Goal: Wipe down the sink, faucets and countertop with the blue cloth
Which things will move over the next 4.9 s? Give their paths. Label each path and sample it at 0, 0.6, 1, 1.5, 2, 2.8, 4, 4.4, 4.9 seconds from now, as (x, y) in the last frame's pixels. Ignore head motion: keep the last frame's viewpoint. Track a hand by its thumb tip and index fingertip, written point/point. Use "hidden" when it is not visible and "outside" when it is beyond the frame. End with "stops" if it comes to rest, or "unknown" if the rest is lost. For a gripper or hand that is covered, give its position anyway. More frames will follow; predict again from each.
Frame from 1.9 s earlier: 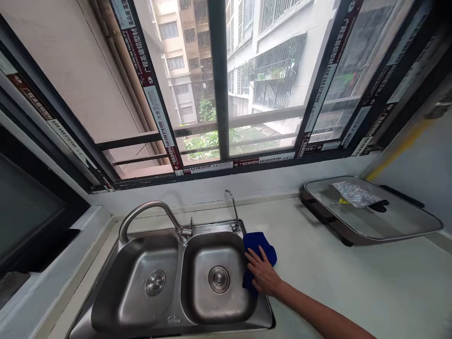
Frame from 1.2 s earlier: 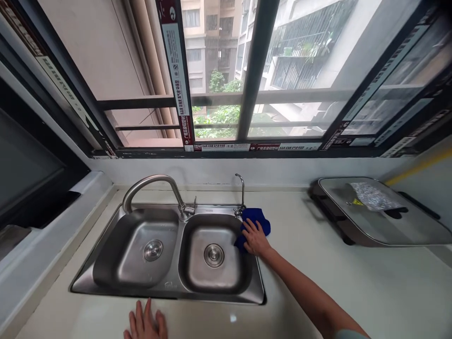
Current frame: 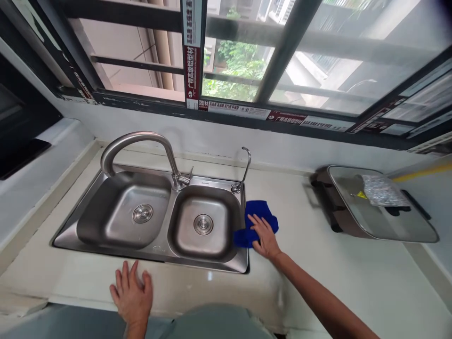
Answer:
blue cloth: (257, 222) (256, 226) (248, 262) (213, 251) (294, 296) (159, 267) (263, 282) (268, 253) (272, 251)
left hand: (144, 273)/(134, 263) (143, 275)/(135, 265) (144, 275)/(135, 263) (146, 277)/(144, 262) (109, 289)/(118, 275) (114, 285)/(124, 277) (162, 273)/(168, 265) (281, 291)/(287, 293) (297, 333)/(294, 338)
right hand: (256, 243)/(249, 233) (252, 245)/(245, 234) (231, 281)/(228, 269) (234, 245)/(228, 246) (273, 293)/(279, 279) (141, 293)/(139, 269) (249, 273)/(254, 257) (256, 247)/(257, 233) (260, 244)/(263, 231)

